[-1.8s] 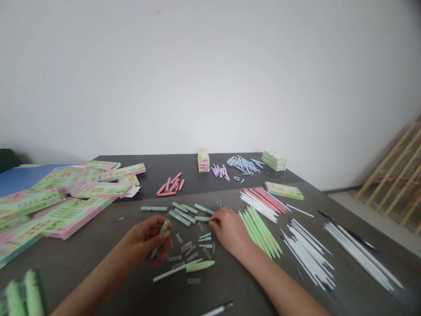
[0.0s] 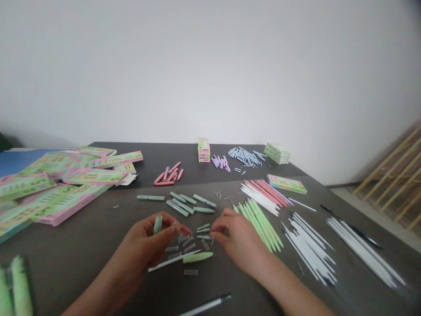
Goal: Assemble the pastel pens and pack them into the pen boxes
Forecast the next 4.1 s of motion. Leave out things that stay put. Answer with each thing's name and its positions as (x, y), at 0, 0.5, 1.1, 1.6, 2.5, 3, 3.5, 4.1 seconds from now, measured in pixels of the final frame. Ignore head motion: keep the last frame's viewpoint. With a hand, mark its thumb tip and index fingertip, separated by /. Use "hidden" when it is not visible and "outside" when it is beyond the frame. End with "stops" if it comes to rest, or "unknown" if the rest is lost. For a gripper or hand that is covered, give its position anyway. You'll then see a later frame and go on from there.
mint green pen grip section: (162, 230) (163, 230) (165, 233) (165, 235) (163, 233) (167, 242) (168, 249) (162, 236)
small mint pen plunger: hidden hidden (206, 226) (196, 233) (195, 230) (196, 238) (198, 238) (214, 227)
right hand: (210, 236)/(209, 239) (218, 229)/(211, 231) (210, 231)/(206, 233) (204, 233)/(198, 234) (207, 232)/(197, 232) (202, 240)/(198, 236) (200, 238)/(199, 240) (222, 223)/(219, 226)

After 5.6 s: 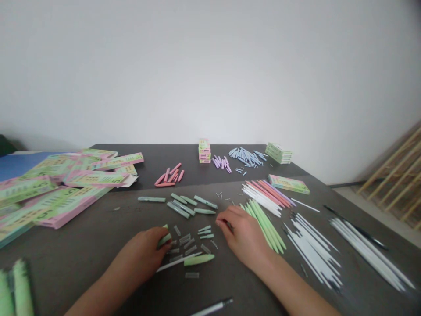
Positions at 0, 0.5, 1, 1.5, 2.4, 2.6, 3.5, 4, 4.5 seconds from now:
mint green pen grip section: (164, 239) (152, 229) (146, 207) (125, 211) (128, 200) (140, 205) (160, 216) stops
left hand: (170, 243)/(170, 250) (163, 219)/(165, 216) (142, 207)/(139, 203) (127, 205)/(130, 191) (122, 201)/(122, 197) (138, 201)/(131, 200) (154, 216)/(153, 221) (135, 205)/(140, 204) (140, 208)/(141, 203)
right hand: (220, 220)/(216, 224) (222, 220)/(218, 224) (231, 210)/(226, 213) (252, 195)/(247, 196) (258, 191)/(253, 194) (253, 194)/(249, 196) (238, 205)/(233, 209) (235, 208)/(230, 213) (240, 204)/(236, 206)

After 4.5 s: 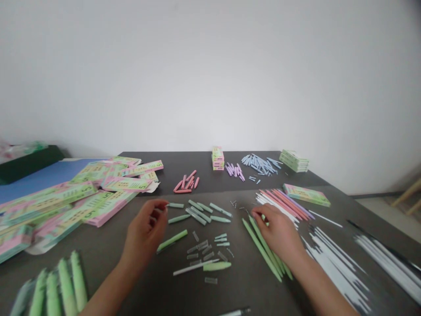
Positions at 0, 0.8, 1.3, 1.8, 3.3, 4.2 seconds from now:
light green pen barrel with clip: (172, 241) (175, 232) (169, 220) (188, 268) (167, 230) (148, 276)
light green pen grip section: (216, 266) (216, 266) (216, 266) (213, 268) (188, 287) (188, 287)
left hand: (166, 213)/(166, 209) (170, 237)/(171, 236) (169, 228)/(172, 225) (191, 273)/(182, 282) (179, 220)/(177, 210) (160, 259)/(162, 253)
right hand: (255, 214)/(251, 216) outside/(216, 312) (223, 272)/(225, 274) (220, 269)/(218, 271) (229, 239)/(221, 243) (239, 263)/(237, 265)

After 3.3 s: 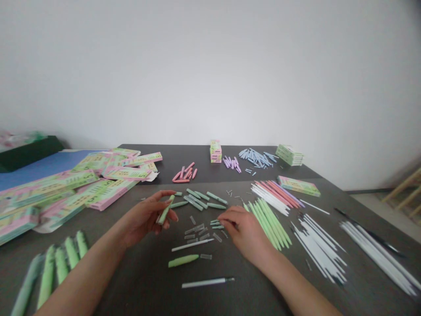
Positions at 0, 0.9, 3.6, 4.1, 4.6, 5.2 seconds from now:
light green pen barrel with clip: (166, 211) (148, 253) (156, 234) (160, 233) (177, 244) (172, 230)
light green pen grip section: (183, 261) (183, 261) (183, 261) (183, 261) (183, 261) (176, 229)
left hand: (177, 202)/(175, 196) (159, 239)/(161, 234) (159, 219)/(166, 214) (165, 226)/(159, 229) (167, 254)/(184, 241) (164, 239)/(172, 237)
right hand: (223, 220)/(215, 224) (231, 241)/(229, 243) unknown

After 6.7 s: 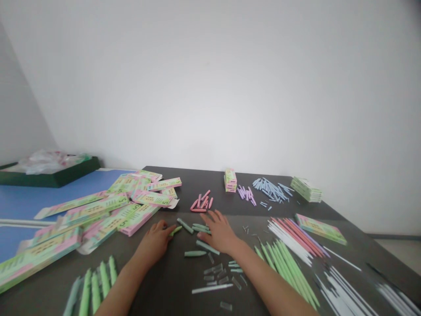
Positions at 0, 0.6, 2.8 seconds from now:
bunch of mint green pen parts: (205, 238) hidden (186, 229)
right hand: (199, 234)/(201, 215) (185, 252)/(189, 226) (181, 234)/(186, 216)

